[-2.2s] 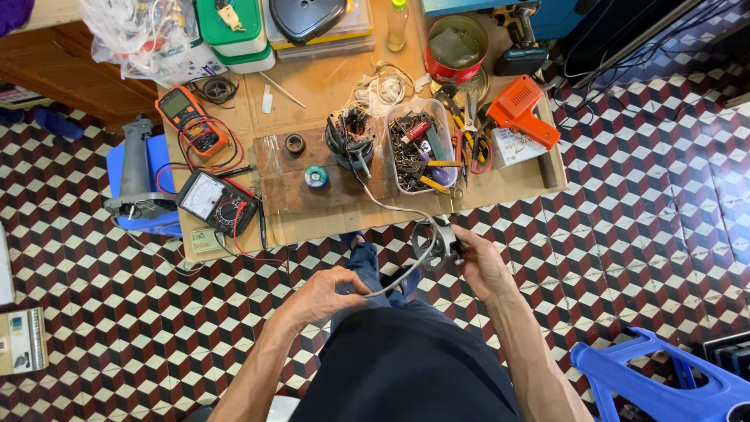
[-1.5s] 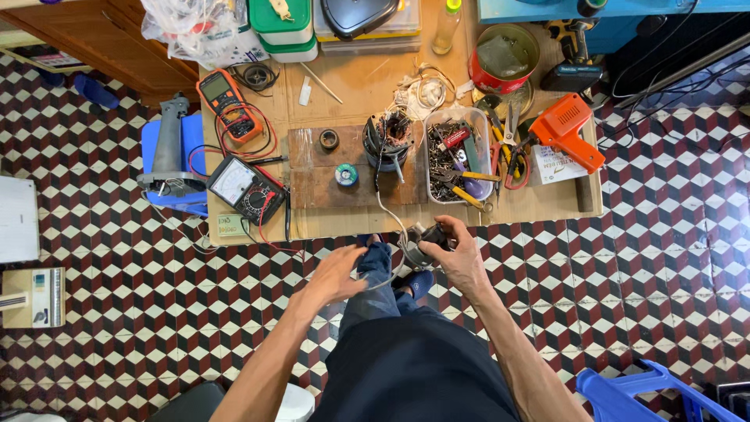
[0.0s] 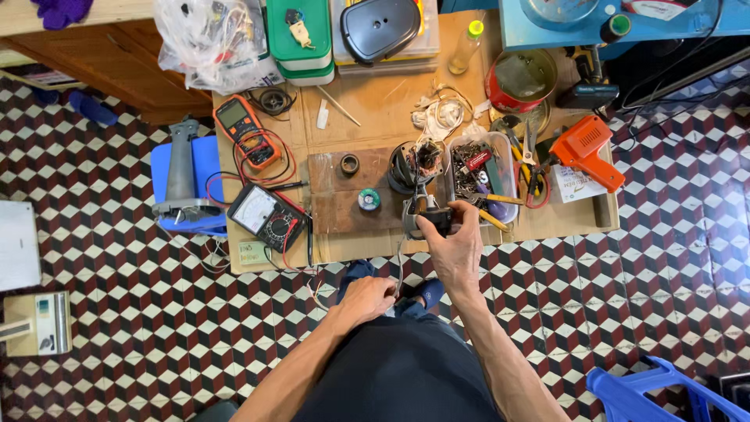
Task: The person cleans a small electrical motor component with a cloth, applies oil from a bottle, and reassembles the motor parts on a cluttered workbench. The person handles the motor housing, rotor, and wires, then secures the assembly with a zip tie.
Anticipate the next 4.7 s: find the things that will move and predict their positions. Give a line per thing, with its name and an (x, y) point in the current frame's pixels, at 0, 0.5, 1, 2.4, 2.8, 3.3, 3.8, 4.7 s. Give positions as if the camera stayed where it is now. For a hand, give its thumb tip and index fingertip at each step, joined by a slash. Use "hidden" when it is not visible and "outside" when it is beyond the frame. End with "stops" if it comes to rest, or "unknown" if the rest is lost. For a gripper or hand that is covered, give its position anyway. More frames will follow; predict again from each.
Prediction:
grey motor end cover with black gearbox: (428, 219) (431, 211) (434, 196) (440, 188) (434, 195) (430, 196) (432, 194) (441, 252)
grey motor power cable: (400, 267) (410, 236) (410, 236) (410, 236) (410, 236) (410, 236) (410, 236) (430, 219)
left hand: (392, 298)/(390, 293) (381, 185)/(373, 161) (409, 196)/(410, 135) (413, 183)/(429, 128) (387, 186)/(388, 170) (401, 202)/(406, 194) (399, 202)/(403, 195) (431, 205)/(438, 215)
right hand: (420, 220)/(452, 205) (424, 213)/(453, 197) (423, 205)/(455, 184) (430, 195)/(462, 176) (430, 198)/(459, 186) (424, 198)/(456, 188) (424, 198)/(456, 187) (434, 253)/(463, 243)

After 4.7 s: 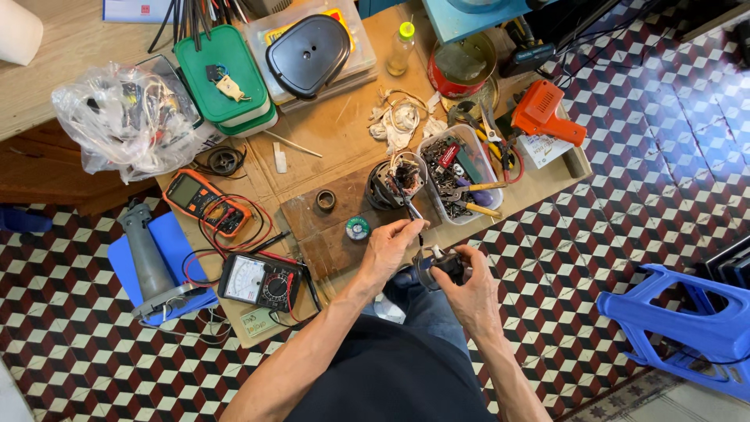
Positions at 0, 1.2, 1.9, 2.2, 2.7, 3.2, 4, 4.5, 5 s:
grey motor end cover with black gearbox: (441, 267) (558, 264) (390, 168) (382, 168) (394, 171) (405, 175) (398, 195) (399, 203) (406, 202)
grey motor power cable: (420, 238) (418, 265) (414, 254) (405, 268) (353, 326) (333, 295) (302, 255) (307, 254) (317, 250)
left hand: (417, 225)/(425, 231) (426, 237)/(428, 231) (402, 286)/(401, 279) (388, 308)/(387, 310) (410, 332)/(415, 321) (376, 267)/(374, 255) (370, 223)/(369, 212) (374, 211)/(375, 198) (370, 201)/(376, 200)
right hand: (435, 271)/(458, 251) (567, 275)/(588, 254) (390, 164)/(404, 133) (386, 161)/(393, 135) (399, 164)/(401, 137) (411, 166)/(406, 141) (403, 180)/(396, 164) (405, 199)/(401, 167) (411, 205)/(413, 165)

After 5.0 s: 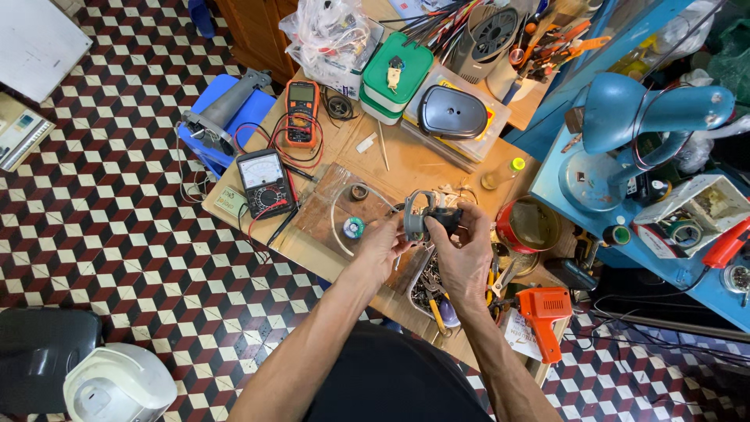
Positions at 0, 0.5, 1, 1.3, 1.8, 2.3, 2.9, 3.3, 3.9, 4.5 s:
grey motor end cover with black gearbox: (429, 218) (430, 218) (435, 221) (442, 237) (439, 245) (380, 288) (398, 249) (408, 251) (420, 223) (425, 207)
fan motor body with copper windings and shaft: (406, 221) (406, 221) (406, 221) (406, 221) (406, 221) (406, 221) (406, 221) (406, 221) (408, 230) (407, 236)
grey motor power cable: (333, 209) (335, 211) (338, 212) (346, 210) (434, 298) (344, 361) (302, 325) (352, 300) hidden hidden
left hand: (402, 214)/(406, 219) (411, 218)/(412, 219) (422, 241)/(421, 237) (432, 257)/(427, 247) (408, 392)/(412, 362) outside (222, 413)/(222, 417) (283, 329)/(294, 308) (395, 241)/(412, 191) (395, 235)/(418, 193)
right hand: (431, 221)/(459, 205) (433, 217)/(457, 203) (438, 226)/(465, 218) (440, 248)/(472, 236) (440, 241)/(470, 230) (370, 289)/(404, 277) (390, 249)/(422, 247) (392, 256)/(423, 248) (407, 233)/(442, 224) (412, 216)/(446, 206)

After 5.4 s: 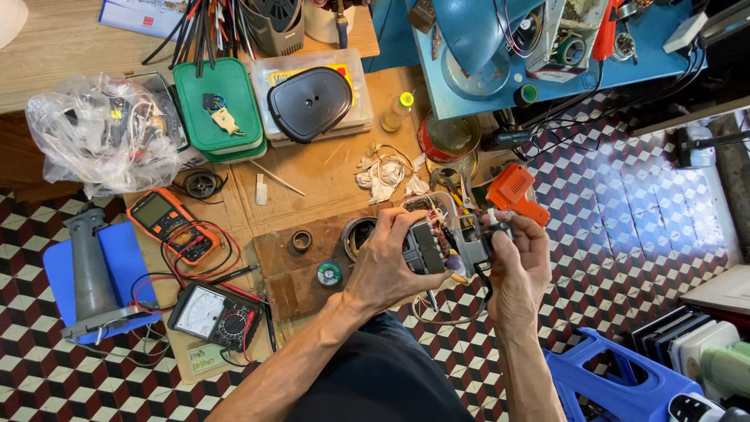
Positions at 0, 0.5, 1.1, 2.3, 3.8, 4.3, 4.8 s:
grey motor end cover with black gearbox: (480, 240) (475, 244) (461, 245) (456, 251) (446, 260) (439, 230) (447, 227)
fan motor body with copper windings and shaft: (424, 246) (426, 255) (418, 257) (418, 262) (412, 265) (399, 249) (406, 246)
grey motor power cable: (445, 322) (445, 322) (445, 322) (445, 322) (445, 322) (458, 319) (441, 348)
left hand: (448, 277)/(424, 213) (440, 285)/(419, 219) (432, 290)/(409, 225) (425, 294)/(409, 229) (423, 298)/(409, 236) (425, 277)/(398, 222) (436, 274)/(403, 215)
right hand: (502, 236)/(515, 215) (511, 237)/(501, 220) (497, 235)/(479, 222) (488, 235)/(468, 225) (465, 251)/(467, 232) (463, 267)/(464, 262) (449, 289)/(443, 293)

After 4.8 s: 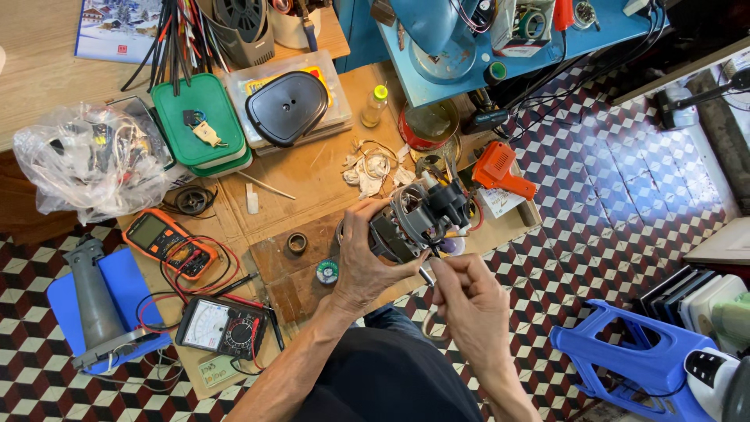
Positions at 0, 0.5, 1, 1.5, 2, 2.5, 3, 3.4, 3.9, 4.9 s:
grey motor end cover with black gearbox: (431, 209) (473, 244) (482, 222) (401, 246) (348, 273) (337, 264) (340, 266) (351, 267) (355, 259) (353, 254)
fan motor body with copper windings and shaft: (395, 233) (425, 247) (424, 195) (368, 219) (347, 241) (341, 238) (342, 237) (346, 237) (348, 233) (357, 233)
grey motor power cable: (429, 322) (303, 275) stops
left hand: (426, 257)/(387, 202) (422, 286)/(436, 214) (434, 307)/(367, 215) (313, 210)/(372, 190) (296, 228)/(340, 213) (297, 210)/(344, 218) (305, 204)/(333, 211) (318, 195)/(357, 218) (319, 198)/(316, 189) (328, 192)/(324, 186)
right hand: (440, 269)/(435, 275) (480, 281)/(460, 221) (502, 248)/(454, 203) (386, 293)/(411, 191) (420, 245)/(407, 171) (412, 197)/(389, 187) (419, 221)/(388, 200) (409, 250)/(381, 191) (414, 218)/(402, 198) (390, 180)/(371, 170)

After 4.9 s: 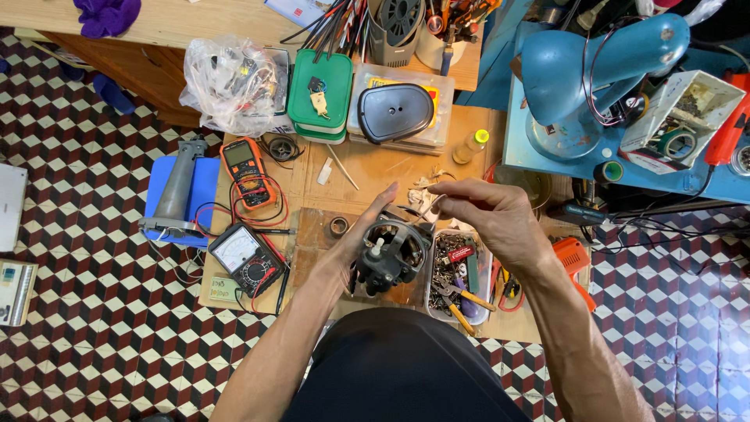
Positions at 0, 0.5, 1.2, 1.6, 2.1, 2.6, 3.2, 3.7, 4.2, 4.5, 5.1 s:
grey motor end cover with black gearbox: (386, 254) (387, 250) (390, 244) (391, 239) (385, 222) (388, 206) (397, 190) (392, 194) (396, 195) (399, 195) (403, 195)
fan motor body with copper windings and shaft: (398, 238) (400, 233) (399, 227) (398, 220) (390, 203) (396, 192) (404, 178) (399, 180) (403, 180) stops
left hand: (390, 189)/(393, 187) (389, 186)/(400, 190) (388, 177)/(421, 213) (384, 175)/(419, 209) (374, 169)/(405, 198) (390, 158)/(401, 190) (398, 149)/(409, 174) (395, 149)/(408, 178) (397, 146)/(411, 175) (396, 145)/(416, 168) (388, 140)/(421, 171)
right hand: (445, 203)/(435, 188) (437, 199)/(435, 186) (433, 201)/(434, 189) (433, 197)/(434, 188) (425, 182)/(424, 176) (426, 174)/(425, 171) (435, 166)/(427, 170) (423, 173)/(415, 171) (436, 172)/(416, 165) (438, 169)/(427, 158) (445, 184)/(439, 192)

